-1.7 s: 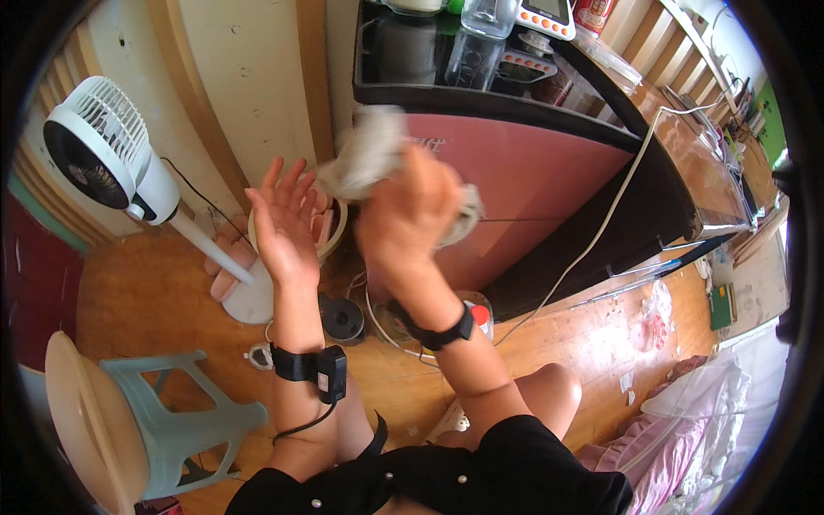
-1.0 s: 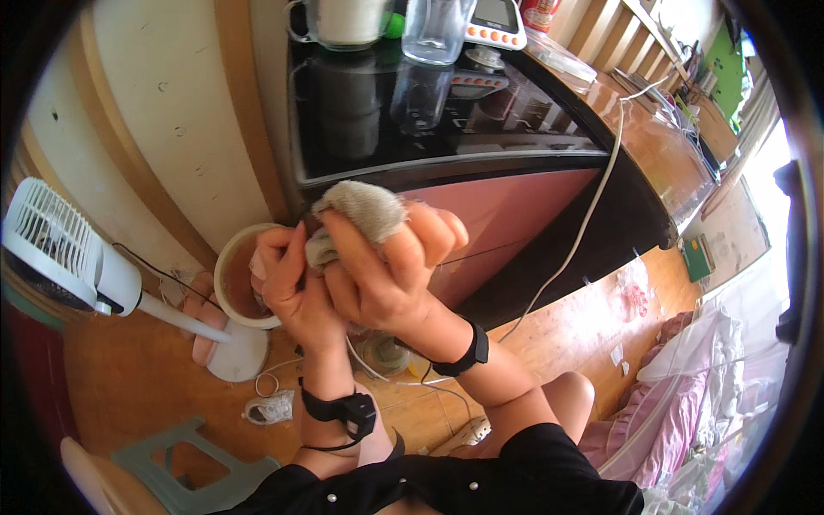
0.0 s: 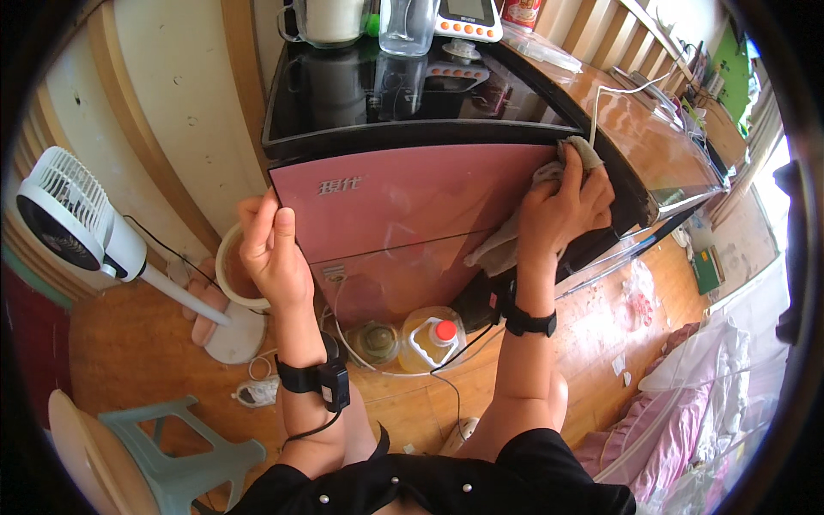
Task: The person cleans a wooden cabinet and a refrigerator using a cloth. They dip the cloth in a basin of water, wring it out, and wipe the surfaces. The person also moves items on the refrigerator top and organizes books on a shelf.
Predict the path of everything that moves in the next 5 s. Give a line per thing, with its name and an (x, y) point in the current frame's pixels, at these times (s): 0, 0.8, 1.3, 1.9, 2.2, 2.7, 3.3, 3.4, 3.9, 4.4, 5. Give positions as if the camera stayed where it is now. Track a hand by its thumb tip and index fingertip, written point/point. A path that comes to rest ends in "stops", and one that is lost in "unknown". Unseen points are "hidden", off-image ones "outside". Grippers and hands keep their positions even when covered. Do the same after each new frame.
grey cleaning cloth: (556, 180) (310, 191) (299, 198) (334, 205) (178, 233) (262, 120) (243, 128) (240, 136) (231, 247) (240, 263) (235, 271)
left hand: (287, 210)/(282, 185) (207, 231)/(231, 185) (213, 228)/(226, 192) (213, 229)/(221, 196) (200, 296)/(215, 247) (229, 123)/(244, 95) (215, 132)/(246, 101) (206, 137)/(241, 113) (174, 197)/(199, 181) (168, 220)/(190, 204) (172, 229)/(192, 212)
right hand: (559, 179)/(567, 146) (317, 216)/(302, 181) (327, 207)/(325, 190) (240, 207)/(229, 171) (203, 289)/(174, 235) (400, 313)/(388, 282) (514, 337)/(504, 326) (532, 349)/(524, 341) (575, 386)/(570, 388) (545, 434)/(530, 420) (552, 364)/(538, 349)

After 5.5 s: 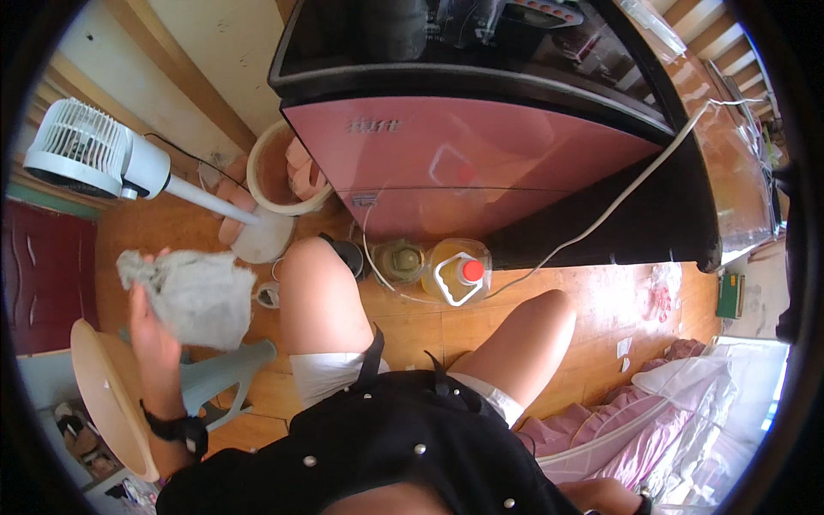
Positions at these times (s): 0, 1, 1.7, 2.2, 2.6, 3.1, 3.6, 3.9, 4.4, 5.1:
grey cleaning cloth: (196, 296) outside (353, 79) (328, 83) (325, 224) (442, 260) (407, 146) (515, 187) (439, 221) (511, 112)
left hand: (129, 275)/(143, 247) outside (343, 78)/(371, 64) (308, 123)/(361, 86) (273, 197)/(318, 177) (397, 294)/(431, 221) (288, 136)/(326, 126) (308, 154)/(336, 118) (307, 151)/(330, 121) (306, 149)/(329, 123)
right hand: (536, 509)/(517, 503) (573, 47)/(560, 20) (538, 37)/outside (540, 35)/outside (495, 192)/(535, 184) (442, 251)/(428, 216) (390, 142)/(414, 119) (473, 153)/(498, 141) (425, 164)/(451, 152) (431, 90)/(442, 71)

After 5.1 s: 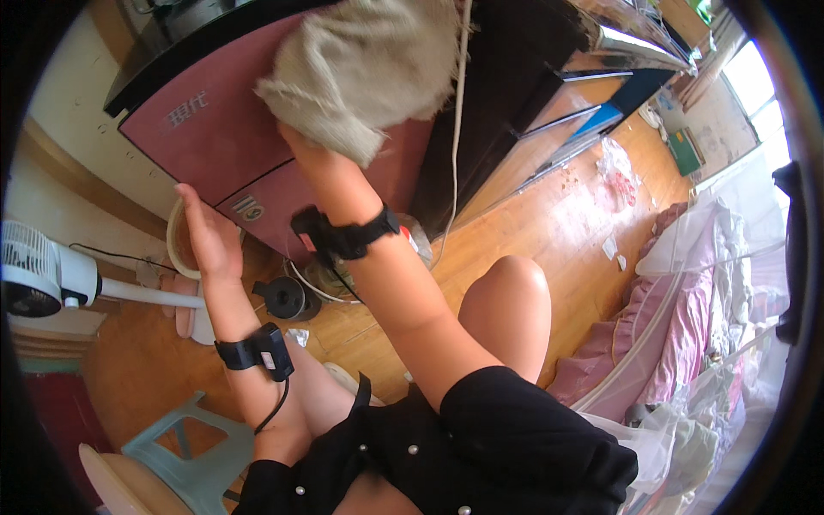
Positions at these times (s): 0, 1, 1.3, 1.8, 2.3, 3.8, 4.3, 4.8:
grey cleaning cloth: (360, 71) (411, 140) (571, 67) (488, 162) (403, 196) hidden hidden hidden
long white power cord: (457, 129) (457, 129) (457, 129) (457, 129) (457, 129) outside outside outside
left hand: (185, 184)/(208, 162) (194, 180)/(212, 160) (192, 176)/(206, 164) (198, 176)/(217, 157) (174, 187)/(173, 173) (497, 226)/(505, 172) unknown
right hand: (282, 90)/(281, 68) (385, 127)/(395, 104) (510, 50)/(522, 23) (465, 144)/(456, 113) (440, 141)/(435, 143) unknown

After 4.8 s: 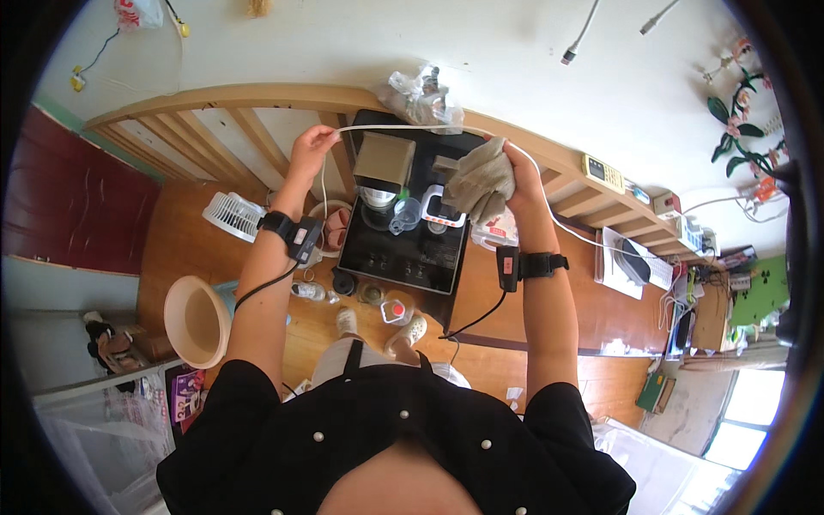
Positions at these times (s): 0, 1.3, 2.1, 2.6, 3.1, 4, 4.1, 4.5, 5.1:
grey cleaning cloth: (480, 180) (501, 329) (571, 319) (551, 285) (491, 290) (642, 348) (622, 358) (600, 399) (567, 320)
long white power cord: (412, 127) (559, 225) stops
left hand: (336, 135)/(337, 134) (282, 184)/(284, 175) (265, 260)/(263, 258) (305, 277)/(294, 264) (317, 261)/(305, 251) (517, 269)/(497, 253) (529, 271)/(508, 254) (498, 279)/(477, 265) (348, 290)/(344, 280)
right hand: (504, 142)/(485, 137) (534, 321)/(526, 310) (580, 306)/(604, 305) (536, 290)/(555, 274) (481, 306)/(481, 289) (644, 349)/(653, 344) (625, 363)/(629, 362) (607, 400)/(601, 399) (548, 324)/(557, 311)

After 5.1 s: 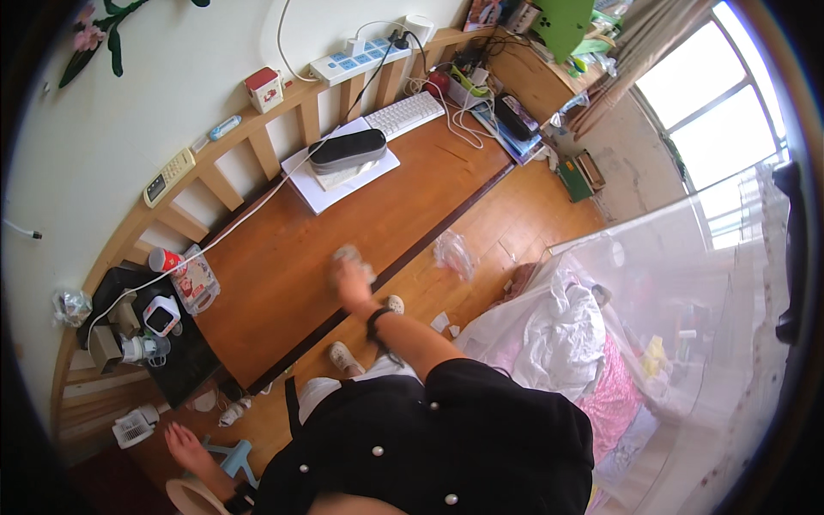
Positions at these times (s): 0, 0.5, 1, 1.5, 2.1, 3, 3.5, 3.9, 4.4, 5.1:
grey cleaning cloth: (348, 264) (410, 278) (473, 290) (537, 275) (546, 156) (481, 138) stops
left hand: (166, 436)/(164, 430) (155, 433)/(156, 428) (182, 313)/(183, 307) (353, 191)/(353, 191) (542, 144)/(540, 152) (504, 115)/(506, 121) (542, 141)/(536, 147) (532, 112)/(530, 116) (519, 117)/(518, 121) (521, 115)/(521, 120)
right hand: (336, 287)/(332, 268) (301, 383)/(298, 379) (485, 279)/(477, 278) (549, 276)/(544, 266) (569, 159)/(573, 140) (575, 109)/(569, 108) (552, 110)/(545, 103) (534, 99)/(531, 90) (534, 97)/(529, 87) (542, 92)/(538, 85)

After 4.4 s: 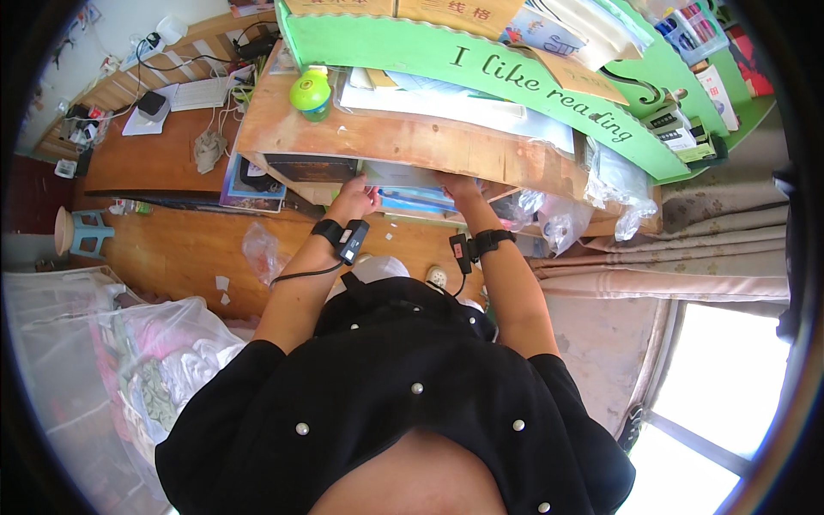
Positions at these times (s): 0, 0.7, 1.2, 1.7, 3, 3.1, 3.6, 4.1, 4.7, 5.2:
stack of blue folders and green workbook: (412, 187) (423, 188) (430, 189) (430, 185) (390, 152) (387, 158) (453, 202) (445, 231) (440, 254) (355, 304)
left hand: (369, 171)/(373, 177) (382, 171)/(389, 181) (384, 168)/(393, 172) (378, 169)/(396, 183) (356, 185)/(381, 177) (351, 192)/(377, 183) (362, 182)/(382, 184) (385, 224)/(393, 217) (394, 278)/(398, 261) (319, 330)/(318, 313)
right hand: (439, 164)/(449, 144) (448, 163)/(456, 148) (468, 207)/(476, 205) (439, 185)/(446, 177) (400, 200)/(429, 167) (401, 204)/(432, 171) (445, 234)/(452, 224) (435, 302)/(443, 281) (442, 350)/(453, 328) (460, 288)/(460, 273)

